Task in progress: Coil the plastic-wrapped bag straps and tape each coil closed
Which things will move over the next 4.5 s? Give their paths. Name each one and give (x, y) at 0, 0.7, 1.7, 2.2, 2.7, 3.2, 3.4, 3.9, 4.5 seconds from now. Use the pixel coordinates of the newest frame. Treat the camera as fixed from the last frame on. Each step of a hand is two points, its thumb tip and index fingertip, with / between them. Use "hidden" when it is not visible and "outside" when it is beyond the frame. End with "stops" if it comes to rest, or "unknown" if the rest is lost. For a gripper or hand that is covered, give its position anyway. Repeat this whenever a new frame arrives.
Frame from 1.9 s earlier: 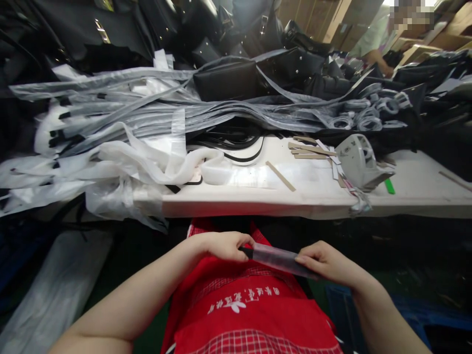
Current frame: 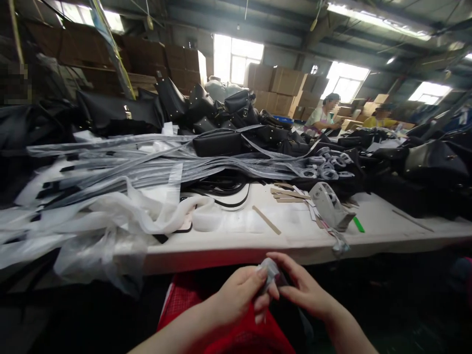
plastic-wrapped black bag strap: (268, 272) (268, 283) (243, 235) (272, 268) (247, 263) (227, 225) (238, 253) (263, 264) (259, 262)
left hand: (269, 264)/(278, 296) (265, 255)/(280, 299) (227, 218)/(239, 231) (271, 267)/(260, 290) (240, 240)/(247, 274) (213, 211)/(225, 215) (228, 218)/(237, 222) (266, 266)/(249, 287) (247, 239)/(259, 254)
right hand: (275, 285)/(266, 262) (269, 293)/(262, 278) (271, 277)/(264, 276) (280, 278)/(279, 285) (277, 275)/(275, 294) (259, 283)/(259, 286) (252, 298)/(244, 319) (273, 267)/(274, 272) (261, 262)/(255, 265)

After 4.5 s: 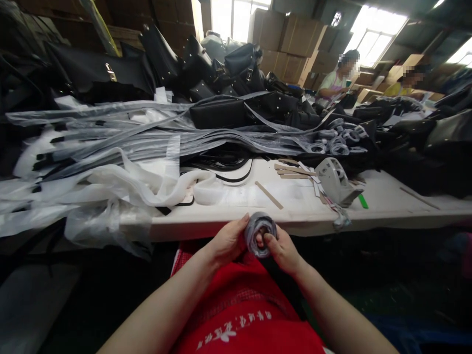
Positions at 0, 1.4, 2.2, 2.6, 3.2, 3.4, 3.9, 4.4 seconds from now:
plastic-wrapped black bag strap: (260, 234) (257, 279) (249, 284) stops
brown paper strip: (268, 195) (264, 190) (275, 200) (274, 200) (275, 200) (275, 200) (275, 201) (281, 205)
left hand: (249, 213)/(261, 227) (261, 253)/(264, 263) (250, 253)/(254, 264) stops
right hand: (263, 234)/(256, 236) (272, 196)/(273, 195) (285, 206)/(285, 208) (283, 207)/(283, 208) (284, 205)/(284, 209) (283, 206)/(284, 208) (284, 205)/(284, 209) (285, 204)/(284, 205)

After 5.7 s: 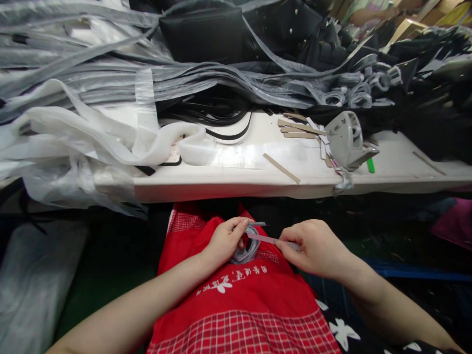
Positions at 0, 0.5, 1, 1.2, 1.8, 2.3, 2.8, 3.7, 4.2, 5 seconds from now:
plastic-wrapped black bag strap: (247, 246) (245, 249) (245, 250) (247, 251) (245, 249) (245, 246) (244, 245) (262, 202) (261, 198) (259, 193)
white paper strip: (269, 240) (250, 233) (250, 228) (252, 224) (248, 223) (251, 225) (249, 233) (264, 196) stops
left hand: (248, 220)/(254, 224) (250, 225)/(255, 232) (251, 229)/(248, 236) (252, 232)/(246, 239) (249, 229)/(247, 238) (250, 232)/(244, 229) (255, 238)/(251, 238) (270, 193)/(264, 190) unknown
right hand: (280, 242)/(287, 252) (249, 234)/(255, 238) (251, 223)/(254, 226) (250, 211)/(254, 233) (253, 219)/(249, 226) (250, 230)/(251, 230) (257, 238)/(247, 237) (328, 181)/(325, 167) (372, 140)/(365, 148) (302, 183)/(298, 188)

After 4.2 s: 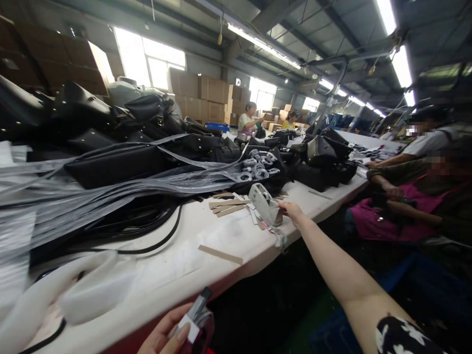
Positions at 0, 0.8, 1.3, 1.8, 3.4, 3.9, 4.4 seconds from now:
plastic-wrapped black bag strap: (188, 337) (186, 328) (177, 344) outside outside (225, 237) hidden
white paper strip: (191, 331) (189, 330) (180, 347) (162, 346) outside hidden hidden
right hand: (276, 202)/(276, 208) (233, 279)/(235, 282) outside outside outside (230, 234)/(234, 241) (220, 256)/(222, 262)

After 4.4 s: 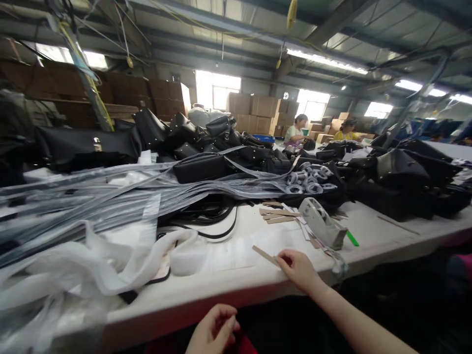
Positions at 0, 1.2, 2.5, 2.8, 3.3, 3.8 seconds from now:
plastic-wrapped black bag strap: hidden (208, 188) (302, 352) outside outside outside
right hand: (276, 258)/(277, 265) (274, 265)/(277, 271) outside (406, 314)/(414, 321) outside outside

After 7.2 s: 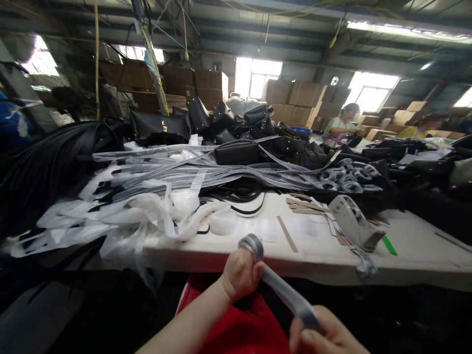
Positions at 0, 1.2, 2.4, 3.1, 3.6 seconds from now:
plastic-wrapped black bag strap: (258, 258) (273, 275) (281, 327) (270, 335) (262, 341)
brown paper strip: (287, 234) (287, 234) (287, 234) (282, 225) (278, 257)
left hand: (264, 266)/(263, 259) (281, 281)/(263, 291) unknown
right hand: (298, 327)/(289, 346) (288, 284)/(288, 299) (278, 350)/(281, 352) (290, 233)/(289, 232) (293, 264)/(293, 271)

